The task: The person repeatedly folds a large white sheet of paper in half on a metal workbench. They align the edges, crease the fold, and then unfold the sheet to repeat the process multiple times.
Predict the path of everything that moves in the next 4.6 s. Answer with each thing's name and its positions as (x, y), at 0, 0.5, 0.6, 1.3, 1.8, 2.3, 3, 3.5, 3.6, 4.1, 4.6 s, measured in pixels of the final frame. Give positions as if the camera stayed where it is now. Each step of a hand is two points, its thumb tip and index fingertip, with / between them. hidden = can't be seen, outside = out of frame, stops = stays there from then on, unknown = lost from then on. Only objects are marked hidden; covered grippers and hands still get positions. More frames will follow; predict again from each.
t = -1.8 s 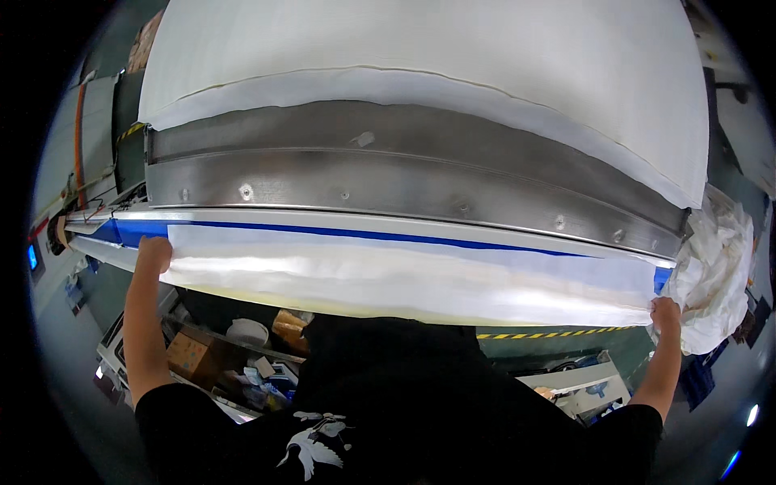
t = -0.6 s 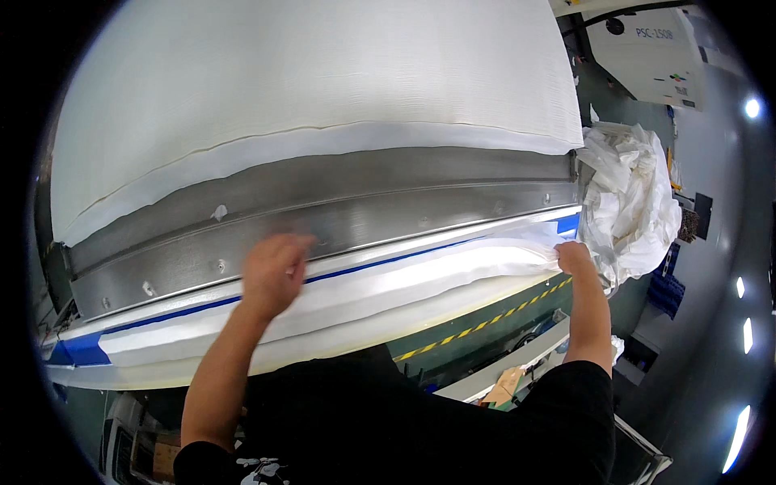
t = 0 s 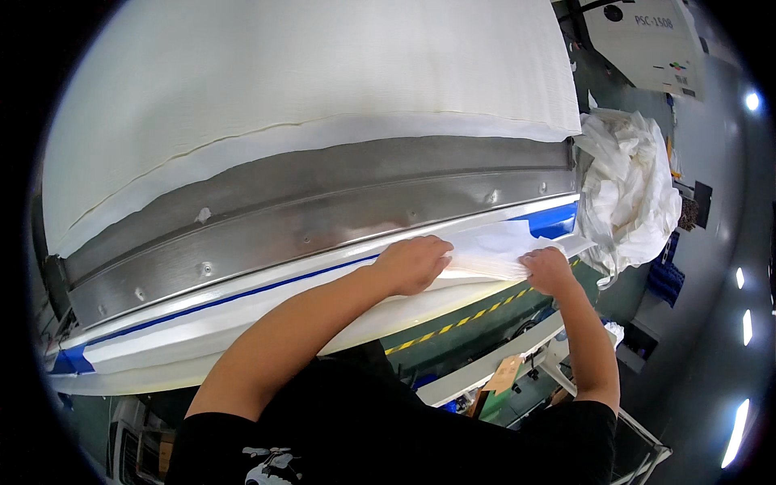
folded white sheet bundle: (333, 291) (273, 315) (254, 314) (254, 314) (254, 314) (254, 314) (254, 314) hidden hidden hidden hidden
folded white sheet bundle: hidden hidden hidden hidden hidden (96, 221) (100, 227) (179, 184) (218, 172) (314, 154) (256, 160)
left hand: (445, 262)/(444, 252) (382, 257)/(374, 258) (310, 230)/(310, 229) (118, 247)/(105, 240) (122, 245)/(107, 237) (75, 246)/(59, 236) (77, 255)/(68, 247) (73, 261)/(74, 242) (72, 254)/(75, 240) (64, 256)/(64, 254) (51, 271)/(56, 259)
right hand: (531, 272)/(524, 263) (471, 283)/(467, 265) (468, 278)/(468, 262) (186, 213)/(195, 205) (67, 212)/(71, 206) (68, 203)/(72, 197) (66, 218)/(70, 212) (377, 111)/(394, 124) (449, 108)/(457, 124) (558, 143)/(558, 140) (596, 158)/(590, 145)

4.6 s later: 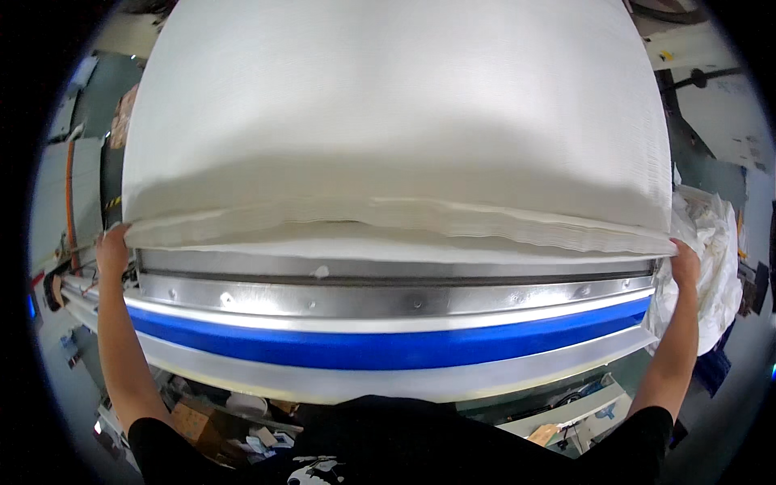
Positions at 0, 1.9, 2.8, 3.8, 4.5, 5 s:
folded white sheet bundle: (394, 224) (422, 328) (386, 340) (240, 351) stops
left hand: (120, 236)/(127, 227) (357, 283)/(365, 271) (519, 342)/(517, 331) (208, 252)/(199, 239) (208, 248)/(192, 235) (206, 249)/(190, 235)
right hand: (677, 255)/(673, 241) (630, 328)/(628, 325) (572, 358)/(571, 353) (461, 325)/(471, 326) (154, 197)/(159, 189) (153, 190)/(160, 182)

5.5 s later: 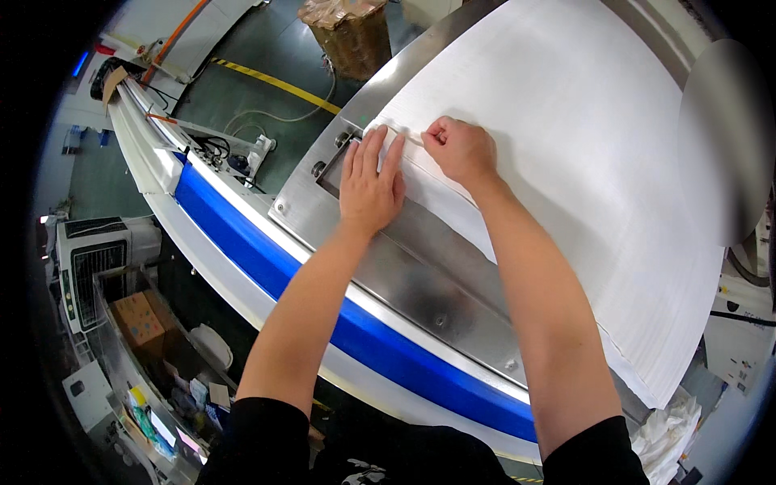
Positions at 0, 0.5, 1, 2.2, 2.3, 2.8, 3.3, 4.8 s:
folded white sheet bundle: (467, 216) (490, 252) (566, 323) (594, 369) (573, 382) (487, 421) (440, 396) (285, 301)
left hand: (396, 176)/(402, 141) (358, 182)/(371, 163) (338, 142)/(341, 136) (271, 144)/(288, 137) (251, 174)/(266, 169) (242, 267)/(240, 264) (264, 230)/(263, 219) (527, 337)/(524, 327)
right hand: (428, 137)/(434, 137) (495, 249)/(501, 244) (643, 374)/(634, 380) (655, 439)/(658, 432) (645, 450)/(648, 442) (605, 467)/(603, 468) (598, 467)/(599, 466) (552, 437)/(556, 433)

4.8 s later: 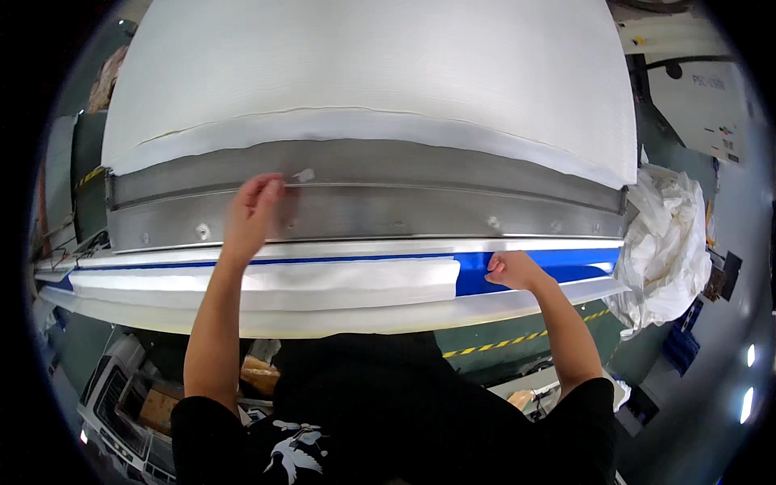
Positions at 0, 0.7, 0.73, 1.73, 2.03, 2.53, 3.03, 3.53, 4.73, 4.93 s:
folded white sheet bundle: hidden hidden hidden (176, 144) (206, 147) (348, 138) (417, 147) (375, 119) (277, 302) (355, 286)
left hand: (279, 188)/(284, 180) (181, 184)/(168, 172) (181, 182)/(169, 170) (137, 165)/(127, 145) (137, 184)/(132, 168) (122, 176)/(130, 160) (116, 178)/(118, 176) (86, 187)/(93, 175) (127, 278)/(125, 279) (131, 271)/(125, 257)
right hand: (490, 280)/(495, 273) (206, 153)/(214, 148) (189, 147)/(197, 142) (138, 122)/(144, 119) (173, 141)/(184, 132) (553, 139)/(552, 154) (620, 194)/(619, 190) (649, 203)/(645, 196) (609, 287)/(610, 288) (608, 300)/(611, 292)

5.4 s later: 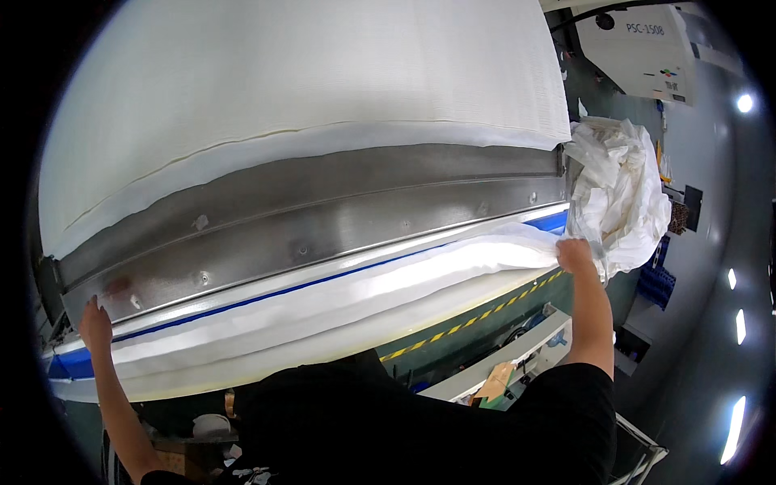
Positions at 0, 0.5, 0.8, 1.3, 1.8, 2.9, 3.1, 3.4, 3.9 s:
folded white sheet bundle: (346, 295) (327, 303) (297, 314) (240, 329) (171, 348) (114, 382) (112, 384) (93, 390) (93, 390)
left hand: (98, 309)/(93, 294) (100, 292)/(96, 281) (114, 281)/(110, 272) (120, 292)/(115, 283) (136, 291)/(132, 278) (223, 354)/(228, 344) (221, 360)/(222, 344) (212, 367)/(207, 349) (105, 270)/(95, 262)
right hand: (562, 259)/(561, 253) (547, 262)/(541, 257) (522, 280)/(520, 272) (442, 272)/(443, 254) (322, 308)/(330, 292) (186, 303)/(191, 335) (195, 304)/(199, 337) (208, 314)/(211, 334) (121, 248)/(129, 237)

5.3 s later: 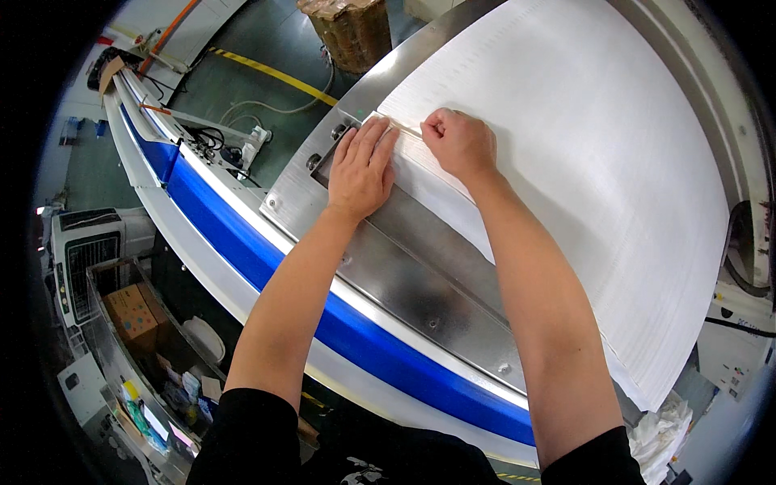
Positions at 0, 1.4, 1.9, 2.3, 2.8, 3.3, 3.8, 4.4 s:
folded white sheet bundle: (467, 216) (555, 328) (542, 331) (571, 341) (474, 413) (410, 393) (470, 412) (362, 345)
left hand: (385, 160)/(396, 129) (308, 117)/(316, 110) (284, 116)/(287, 109) (293, 103)/(310, 96) (218, 253)/(223, 250) (243, 247)/(235, 237) (269, 220)/(270, 205) (387, 207)/(385, 187)
right hand: (429, 125)/(434, 127) (642, 386)/(634, 392) (639, 413)/(640, 409) (654, 430)/(657, 421) (612, 468)/(610, 464) (592, 469)/(591, 470) (575, 466)/(576, 456) (568, 408)/(569, 404)

